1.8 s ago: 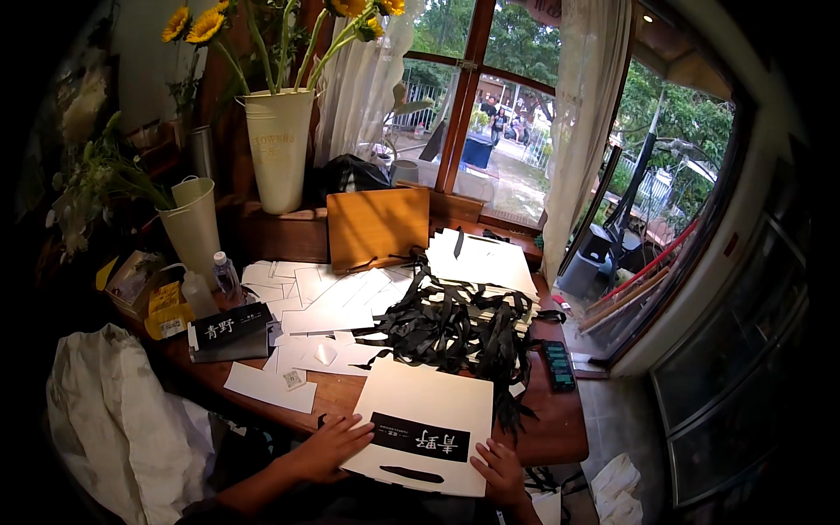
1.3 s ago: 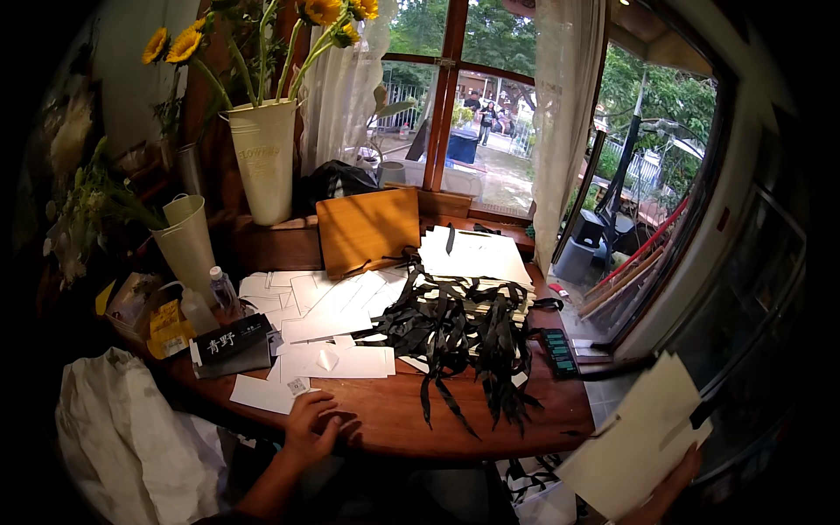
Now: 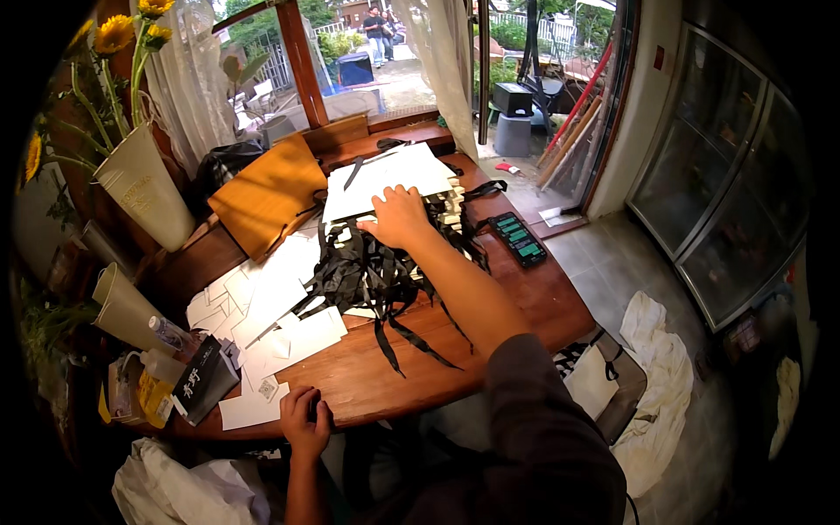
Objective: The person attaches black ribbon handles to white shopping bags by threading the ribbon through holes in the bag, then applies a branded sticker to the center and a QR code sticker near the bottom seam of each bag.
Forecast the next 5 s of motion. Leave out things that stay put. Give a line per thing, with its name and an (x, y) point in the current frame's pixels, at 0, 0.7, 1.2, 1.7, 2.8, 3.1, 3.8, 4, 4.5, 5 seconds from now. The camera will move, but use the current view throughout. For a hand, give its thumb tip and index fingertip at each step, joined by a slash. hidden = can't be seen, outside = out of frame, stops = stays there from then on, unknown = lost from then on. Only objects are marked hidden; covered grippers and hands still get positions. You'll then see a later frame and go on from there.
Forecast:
white shopping bag with black handles: (385, 180) (361, 190) (351, 196) (254, 295) (258, 298) (228, 359) (356, 390) (363, 385) (373, 391) (380, 395)
stack of flat white bags: (394, 194) (394, 194) (394, 194) (394, 194) (365, 189) (356, 187) (373, 210) (374, 211) (378, 181) (393, 173)
left hand: (320, 403)/(315, 393) (327, 402)/(320, 393) (331, 399)/(324, 391) (332, 400)/(319, 387) (237, 399)/(227, 375) (196, 464)/(177, 431) (320, 444)/(312, 419) (342, 434)/(333, 414) (351, 437)/(344, 416) (355, 437)/(348, 416)
right hand: (363, 224)/(382, 204) (393, 205)/(407, 190) (422, 176)/(414, 171) (434, 246)/(404, 236) (375, 203)/(385, 189) (377, 192)/(378, 188) (418, 250)/(394, 232) (409, 240)/(382, 223) (422, 207)/(392, 184) (406, 199)/(398, 175)

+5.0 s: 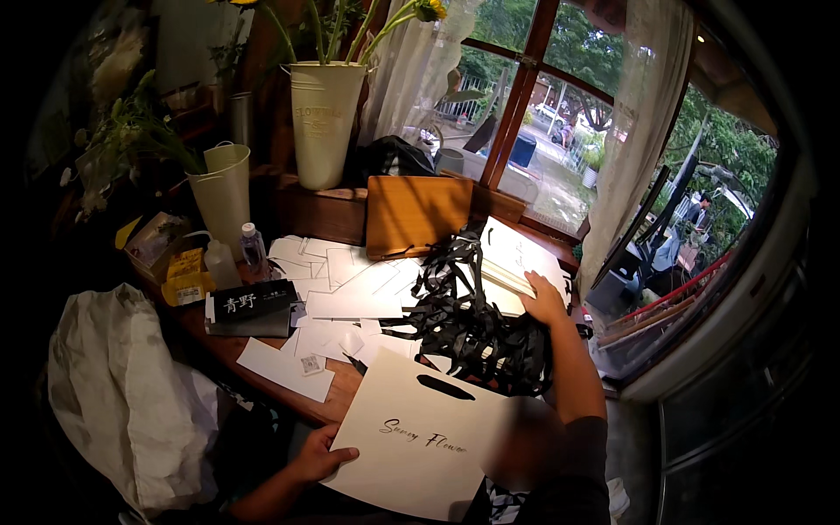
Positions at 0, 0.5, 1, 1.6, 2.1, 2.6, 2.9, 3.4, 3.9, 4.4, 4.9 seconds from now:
white shopping bag with black handles: (420, 437) (425, 413) (418, 414) (423, 417) stops
black branded sticker: hidden hidden hidden hidden hidden (262, 285) (392, 369) (455, 420) (476, 417) (440, 408) (432, 408)
black branded sticker: hidden hidden hidden hidden (239, 302) (262, 280) (392, 372) (456, 423) (470, 435) (498, 426) (513, 440)
white sticker backing strip: (285, 370) (285, 370) (292, 376) (294, 390) (317, 315) (323, 321) stops
left hand: (357, 452)/(361, 431) (356, 419)/(354, 400) (307, 413)/(301, 381) (290, 416)/(300, 403) (306, 285)/(295, 266) (247, 297)/(247, 290) (365, 384)/(371, 377) (394, 416)/(391, 412) (388, 407)/(386, 398) (389, 414)/(389, 412) (406, 441)/(408, 439)
right hand: (519, 297)/(524, 274) (480, 426)/(489, 399) (430, 480)/(445, 452) (466, 470)/(478, 451) (512, 437)/(516, 427) (430, 474)/(439, 446) (433, 465)/(447, 432) (466, 426)/(471, 416) (502, 435)/(509, 426) (523, 434)/(530, 428) (416, 455)/(425, 432)

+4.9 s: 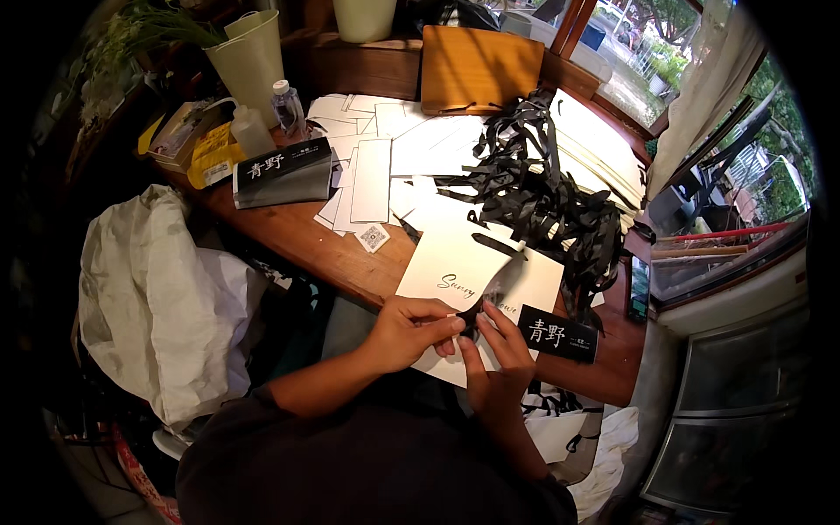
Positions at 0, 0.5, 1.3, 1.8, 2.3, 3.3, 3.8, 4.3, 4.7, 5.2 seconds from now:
black branded sticker: (492, 289) (454, 284) (564, 339) (558, 337) (557, 345) (460, 330) (495, 266) (487, 286) stops
white sticker backing strip: hidden hidden (465, 286) (434, 136) (438, 147) stops
left hand: (458, 327)/(460, 324) (454, 348)/(458, 343) (416, 255)/(406, 255) (446, 212)/(431, 166) (494, 368)/(522, 325) (385, 298)/(390, 274) (447, 246)/(446, 237) (444, 263)/(443, 250) (437, 265)/(431, 257) (437, 266)/(427, 252)
right hand: (467, 345)/(481, 318) (464, 350)/(467, 332) (603, 359)/(606, 353) (641, 399)/(653, 390) (549, 364)/(597, 323) (536, 338)/(546, 315) (541, 303)/(541, 309) (528, 311)/(527, 315) (532, 309)/(537, 312) (527, 312)/(532, 321)

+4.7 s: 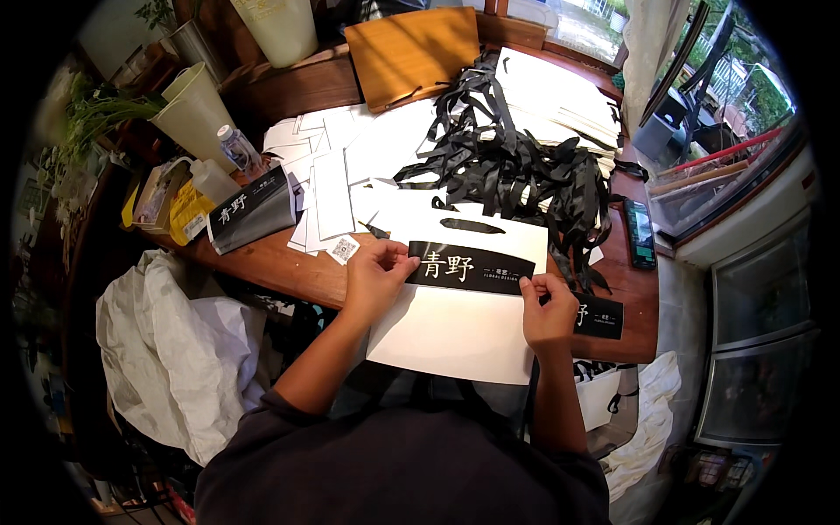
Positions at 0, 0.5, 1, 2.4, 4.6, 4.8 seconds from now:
left hand: (415, 261)/(408, 254) (416, 261)/(404, 250) (417, 262)/(405, 252) (417, 262)/(404, 250) (373, 306)/(356, 271) (355, 316)/(364, 286)
right hand: (524, 282)/(531, 284) (521, 286)/(529, 294) (520, 285)/(527, 292) (457, 298)/(497, 259) (563, 343)/(557, 323) (550, 329)/(547, 307)

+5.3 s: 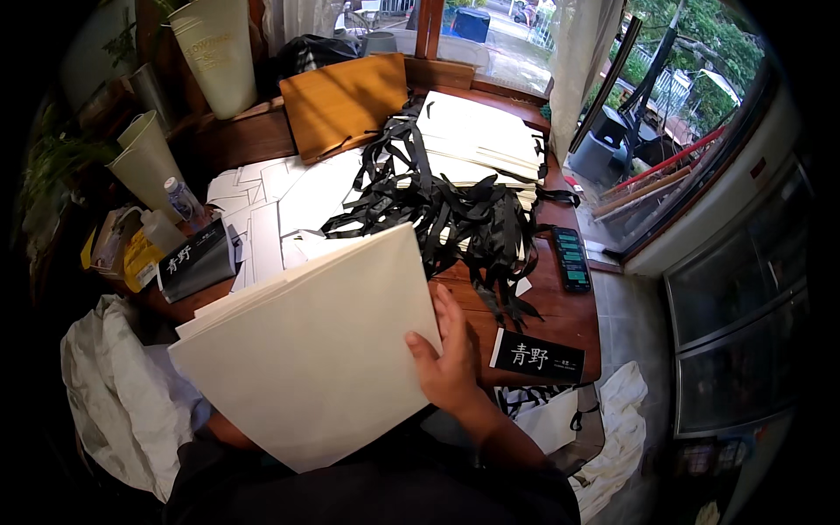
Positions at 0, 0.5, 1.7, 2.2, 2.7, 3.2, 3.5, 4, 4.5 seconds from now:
white shopping bag with black handles: (322, 348) (337, 317) (385, 253) (461, 184) (346, 318) (362, 337) (362, 337) (378, 299) (380, 288)
black branded sticker: (538, 357) (538, 357) hidden hidden (534, 363) (529, 402) (389, 471) (382, 489) (364, 450)
left hand: (334, 363)/(336, 334) (342, 360)/(344, 335) (346, 393)/(365, 362) (403, 458)/(441, 402) (252, 294)/(271, 293) (147, 363)/(128, 335) (360, 466)/(362, 459) (351, 473)/(348, 474) (348, 445)/(356, 446)
right hand: (410, 335)/(425, 294) (346, 437)/(308, 440) (499, 406)/(551, 343) (420, 424)/(474, 391) (490, 370)/(524, 339) (533, 411)/(531, 403) (399, 482)/(391, 477) (439, 342)/(517, 313) (364, 461)/(368, 443)

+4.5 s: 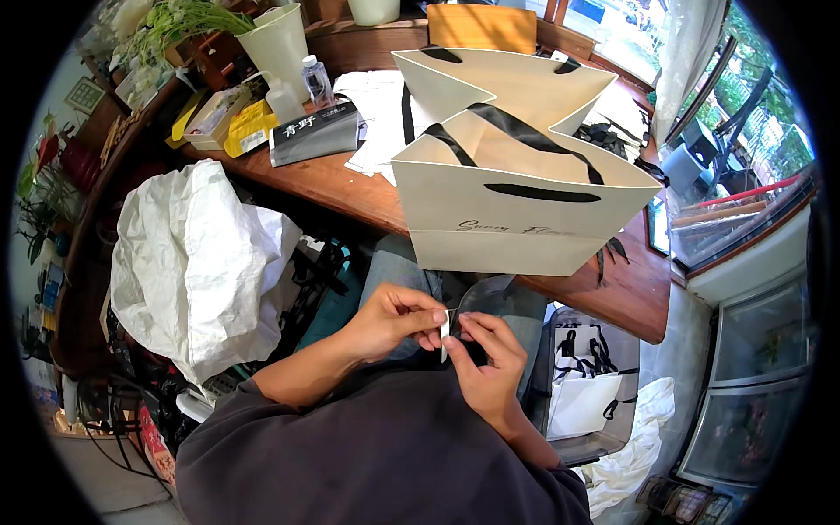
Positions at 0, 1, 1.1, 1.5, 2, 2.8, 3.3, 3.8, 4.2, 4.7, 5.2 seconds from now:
black branded sticker: (470, 308) (421, 319) (424, 319) (500, 329) (489, 365) (500, 301) (524, 215) (526, 206) (524, 201) stops
left hand: (441, 315)/(447, 320) (435, 327)/(436, 328) (436, 329)/(437, 330) (390, 293)/(393, 300) (467, 378)/(479, 340) (428, 300)/(443, 280) (438, 216)/(437, 206) (440, 209)/(433, 183) (441, 207)/(415, 199) (444, 202)/(414, 202) (447, 199)/(419, 202)
right hand: (448, 340)/(462, 318) (454, 324)/(446, 323) (455, 324)/(446, 322) (543, 329)/(537, 330) (516, 345)/(514, 348) (549, 305)/(555, 297) (584, 229)/(590, 219) (585, 223)/(605, 211) (583, 214)/(613, 223) (580, 210)/(608, 222) (581, 206)/(607, 217)

